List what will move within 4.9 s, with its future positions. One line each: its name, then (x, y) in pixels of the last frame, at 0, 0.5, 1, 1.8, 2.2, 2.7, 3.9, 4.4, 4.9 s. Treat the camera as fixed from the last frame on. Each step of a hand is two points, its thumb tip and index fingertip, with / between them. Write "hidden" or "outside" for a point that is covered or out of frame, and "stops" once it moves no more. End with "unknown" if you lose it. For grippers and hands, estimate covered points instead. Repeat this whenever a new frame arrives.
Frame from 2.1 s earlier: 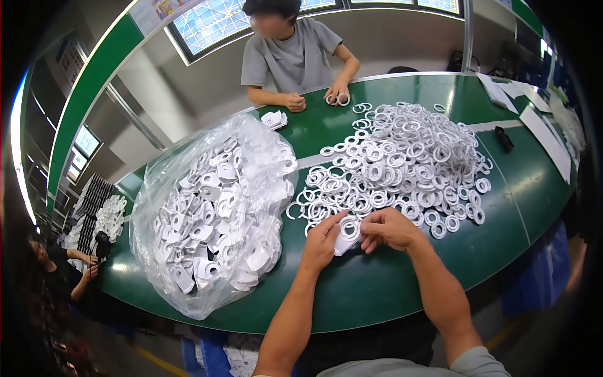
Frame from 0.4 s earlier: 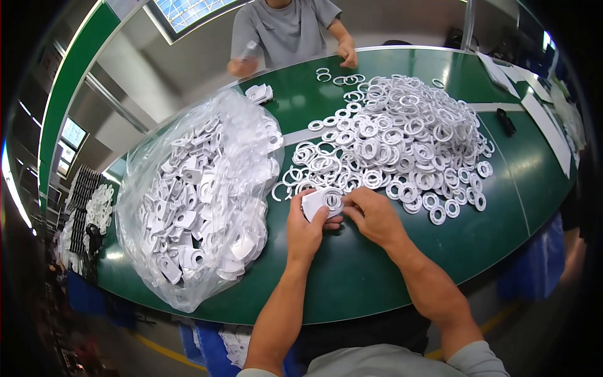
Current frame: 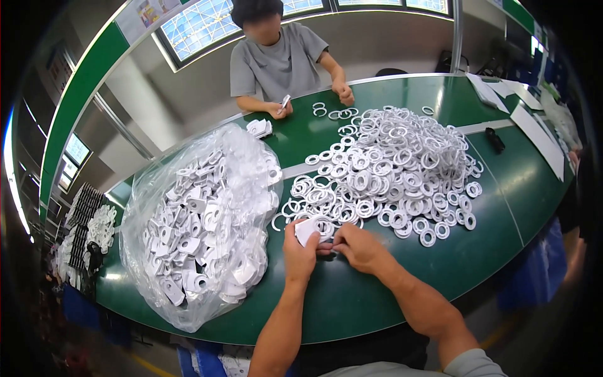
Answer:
white plastic plate with round hole: (313, 230) (318, 233) (322, 235) (320, 243) (330, 252) (271, 315) hidden hidden hidden
white plastic plate with round hole: hidden hidden hidden hidden hidden hidden (216, 245) (330, 238) (337, 241)
flat white plastic washer: hidden hidden hidden hidden hidden hidden hidden (367, 204) (337, 231)
left hand: (317, 234)/(307, 220) (321, 236)/(312, 218) (325, 242)/(314, 214) (323, 240)/(321, 235) (331, 241)/(332, 241) (270, 308)/(267, 300) (216, 250)/(207, 231) (331, 243)/(323, 217) (337, 244)/(332, 220)
right hand: (337, 245)/(340, 239) (341, 239)/(344, 231) (343, 238)/(344, 226) (337, 239)/(329, 227) (338, 235)/(342, 234) (356, 215)/(356, 218) (391, 184)/(387, 190) (371, 215)/(371, 206) (349, 236)/(344, 229)

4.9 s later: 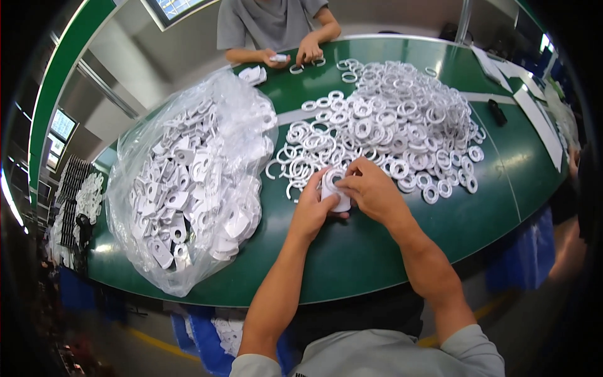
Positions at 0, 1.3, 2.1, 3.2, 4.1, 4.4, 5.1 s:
white plastic plate with round hole: (335, 191) (312, 184) (319, 191) (335, 191) stops
flat white plastic washer: (336, 180) (310, 175) (317, 182) (335, 181) (336, 179) (336, 181) (339, 184)
thin white plastic split ring: hidden (366, 159) (337, 184) (336, 179) (336, 177) (336, 180) (340, 184)
left hand: (336, 194)/(330, 169) (306, 177)/(309, 170) (311, 180)/(318, 175) (316, 177)/(334, 177) (327, 184)/(334, 179) (330, 186)/(335, 180) (334, 193)/(332, 184)
right hand: (349, 186)/(344, 178) (373, 150)/(371, 151) (346, 177)/(343, 169) (347, 175)/(350, 176) (342, 189)/(343, 178) (343, 189)/(342, 180) (339, 196)/(347, 179)

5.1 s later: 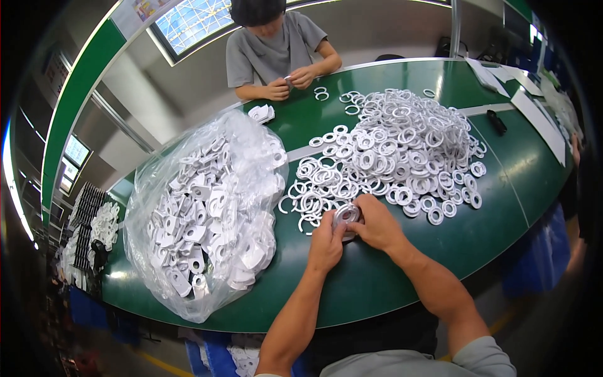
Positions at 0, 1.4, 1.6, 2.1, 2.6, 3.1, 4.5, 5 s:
white plastic plate with round hole: (346, 221) (331, 213) (330, 219) (339, 230) (336, 231) (336, 246) hidden hidden
white plastic plate with round hole: hidden hidden hidden hidden hidden hidden (188, 250) (297, 208)
left hand: (342, 223)/(341, 215) (335, 221)/(325, 205) (334, 223)/(328, 209) (340, 221)/(339, 220) (332, 219)/(333, 218) (339, 234)/(338, 232) (190, 264)/(168, 241) (282, 200)/(280, 197)
right hand: (347, 226)/(354, 210) (352, 218)/(345, 200) (349, 221)/(343, 201) (348, 216)/(354, 216) (348, 219)/(350, 219) (344, 234)/(354, 236) (377, 180)/(382, 191) (377, 195)/(381, 193)

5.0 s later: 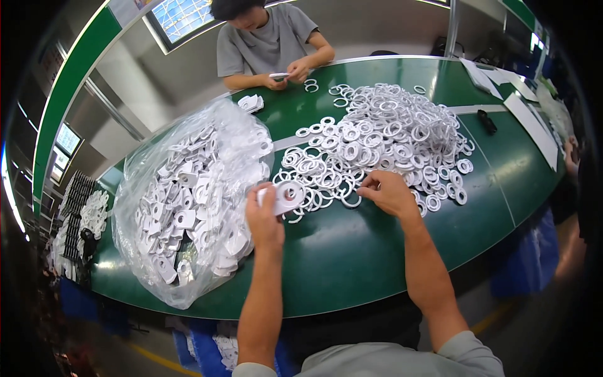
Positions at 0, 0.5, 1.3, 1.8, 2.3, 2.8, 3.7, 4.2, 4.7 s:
white plastic plate with round hole: (282, 197) (316, 204) (302, 198) (307, 204) (322, 214) (313, 210) (327, 211) stops
flat white plastic washer: hidden (358, 151) (300, 190) (306, 196) (322, 204) (312, 200) (328, 201) stops
thin white plastic split ring: hidden hidden (352, 196) (362, 182) (348, 176) (329, 204) stops
left hand: (267, 188)/(266, 186) (307, 201)/(301, 188) (298, 195)/(298, 189) (304, 197)/(304, 194) (318, 208)/(320, 201) (309, 205)/(311, 198) (309, 197)/(323, 195) (315, 199)/(323, 194) (316, 201)/(322, 194)
right hand: (362, 187)/(367, 185) (361, 154)/(359, 146) (348, 196)/(354, 193) (360, 176)/(364, 175) (354, 184)/(355, 174) (337, 205)/(337, 194) (343, 194)/(345, 196) (337, 195)/(342, 200) (329, 211)/(340, 204)

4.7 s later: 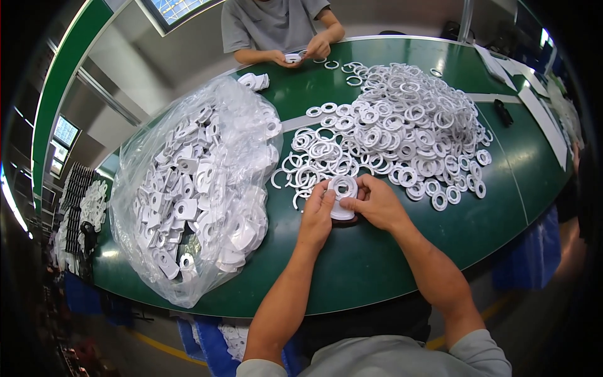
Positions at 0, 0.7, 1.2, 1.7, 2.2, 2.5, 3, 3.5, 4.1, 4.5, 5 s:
white plastic plate with round hole: (342, 199) (339, 205) (341, 207) (341, 205) (335, 195) (330, 199) (332, 208) (223, 338) hidden hidden hidden
white plastic plate with round hole: hidden hidden hidden hidden hidden hidden hidden hidden (164, 258) (329, 187) (347, 196)
flat white plastic washer: (342, 188) (342, 198) (344, 202) (343, 199) (343, 193) (337, 192) hidden hidden hidden hidden hidden
thin white plastic split ring: (343, 188) (343, 197) (345, 200) (344, 197) (345, 191) (338, 191) hidden hidden hidden hidden hidden
left hand: (331, 189)/(337, 180) (329, 186)/(341, 182) (332, 189)/(343, 188) (336, 192)/(340, 186) (343, 205)/(334, 181) (341, 204)/(333, 185) (333, 196)/(332, 195) (178, 295)/(174, 287) (158, 257)/(154, 244) (327, 199)/(317, 169) (352, 207)/(343, 179)
right hand: (345, 200)/(356, 192) (358, 192)/(356, 200) (357, 195)/(357, 201) (355, 199)/(354, 198) (355, 198)/(353, 190) (352, 199)/(341, 181) (343, 195)/(349, 194) (366, 171)/(365, 179) (395, 144)/(390, 154) (403, 155)/(402, 151) (408, 175)/(408, 162)

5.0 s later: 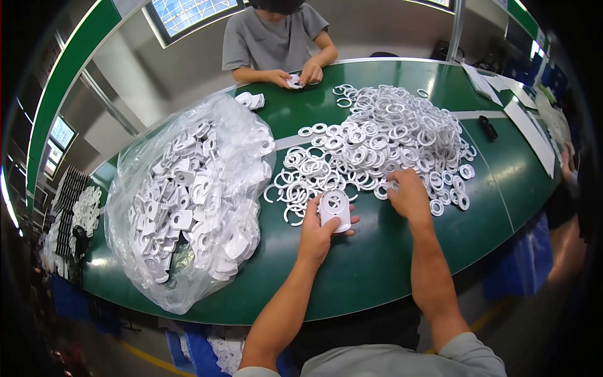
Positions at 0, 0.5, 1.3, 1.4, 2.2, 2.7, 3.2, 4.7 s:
white plastic plate with round hole: (334, 210) (343, 215) (303, 203) (302, 203) (315, 207) (328, 213) (329, 220) (332, 212)
flat white plastic washer: (384, 189) (345, 205) (298, 195) (297, 195) (313, 198) (327, 204) (330, 211) (332, 203)
thin white plastic split ring: hidden hidden hidden hidden hidden (346, 211) (350, 220) (333, 200)
left hand: (339, 220)/(330, 195) (345, 217)/(340, 197) (299, 198)/(300, 192) (299, 197)/(301, 191) (311, 199)/(316, 193) (326, 206)/(329, 199) (331, 212)/(333, 205) (314, 200)/(328, 194)
right hand: (392, 191)/(393, 178) (356, 194)/(354, 188) (360, 181)/(362, 178) (363, 176)/(364, 174) (339, 203)/(340, 205) (396, 172)/(392, 173) (354, 207)/(351, 209) (345, 199)/(348, 204)

